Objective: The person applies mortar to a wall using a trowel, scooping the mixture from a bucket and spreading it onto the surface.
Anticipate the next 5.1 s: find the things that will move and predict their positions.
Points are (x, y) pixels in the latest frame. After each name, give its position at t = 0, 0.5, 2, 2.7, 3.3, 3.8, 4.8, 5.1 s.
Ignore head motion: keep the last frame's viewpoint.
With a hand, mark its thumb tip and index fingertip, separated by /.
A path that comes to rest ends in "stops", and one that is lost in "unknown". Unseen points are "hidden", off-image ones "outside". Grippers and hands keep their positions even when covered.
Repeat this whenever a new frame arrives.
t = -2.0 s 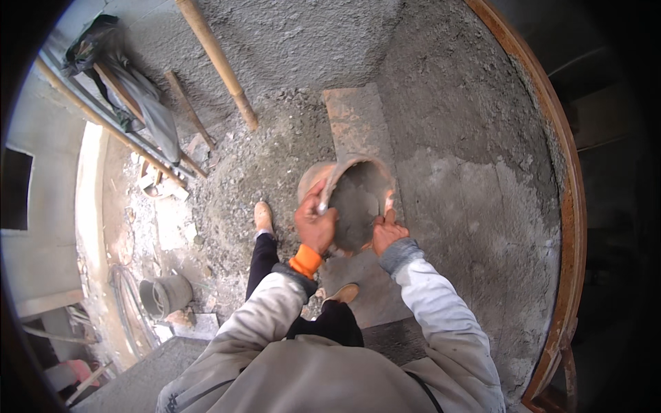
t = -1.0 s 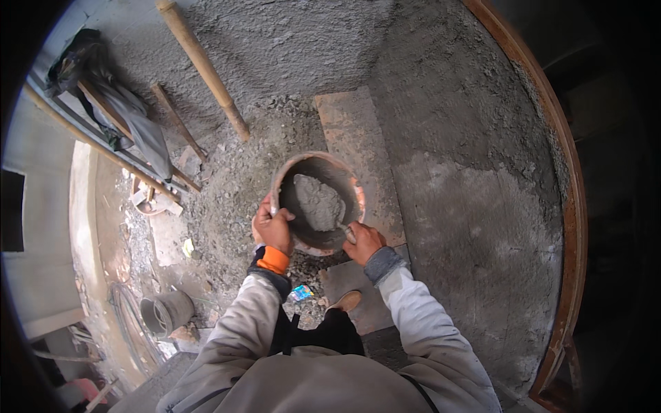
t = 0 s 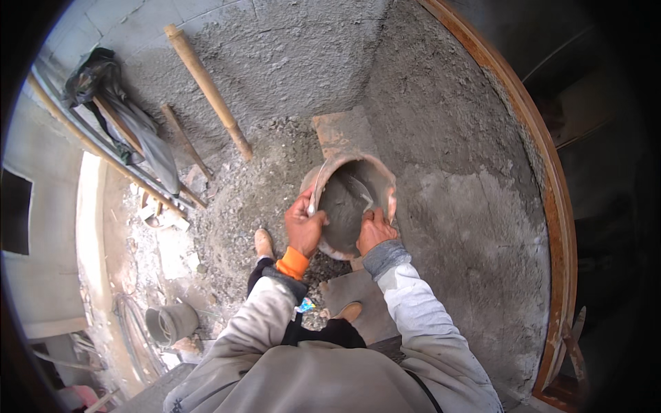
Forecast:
worn orange mortar bucket: (350, 204) (390, 222) (243, 207) (338, 69) (377, 10) (383, 18) (354, 40) (333, 61)
wooden-handled trowel: (366, 200) (418, 197) (411, 133) (327, 99) (412, 70) (349, 52) (302, 55) (335, 108)
left hand: (323, 216)/(319, 211) (354, 226)/(347, 226) (215, 225)/(209, 217) (301, 51)/(297, 48) outside outside (352, 23)/(350, 20) (334, 31)/(339, 37)
right hand: (365, 239)/(367, 225) (406, 239)/(415, 218) (436, 157)/(435, 155) (316, 141)/(332, 124) (377, 90)/(392, 85) (351, 67)/(341, 58) (290, 66)/(297, 60) (286, 103)/(323, 114)

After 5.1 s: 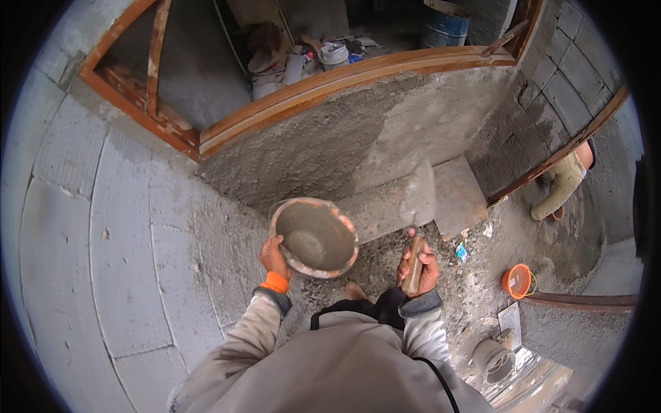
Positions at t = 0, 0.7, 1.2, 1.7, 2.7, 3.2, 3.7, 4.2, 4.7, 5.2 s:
worn orange mortar bucket: (314, 237) (284, 268) (295, 277) (293, 304) (284, 298) (282, 280) (295, 282) (301, 282) (338, 270) (387, 217)
wooden-handled trowel: (417, 222) (326, 226) (419, 167) (402, 99) (406, 172) (366, 152) (462, 290) (475, 333) (497, 315) (474, 322)
left hand: (279, 238)/(279, 234) (254, 272)/(256, 273) (270, 283)/(270, 285) (268, 322)/(268, 321) (259, 309)/(260, 311) (253, 290)/(255, 292) (270, 292)/(273, 294) (286, 283)/(283, 294) (317, 275)/(318, 282) (376, 218)/(372, 230)
right hand: (422, 253)/(414, 231) (329, 246)/(332, 226) (412, 165)/(416, 160) (379, 106)/(387, 103) (402, 173)/(399, 162) (356, 173)/(360, 165) (444, 311)/(447, 304) (465, 341)/(463, 345) (491, 320)/(487, 327) (465, 330)/(466, 334)

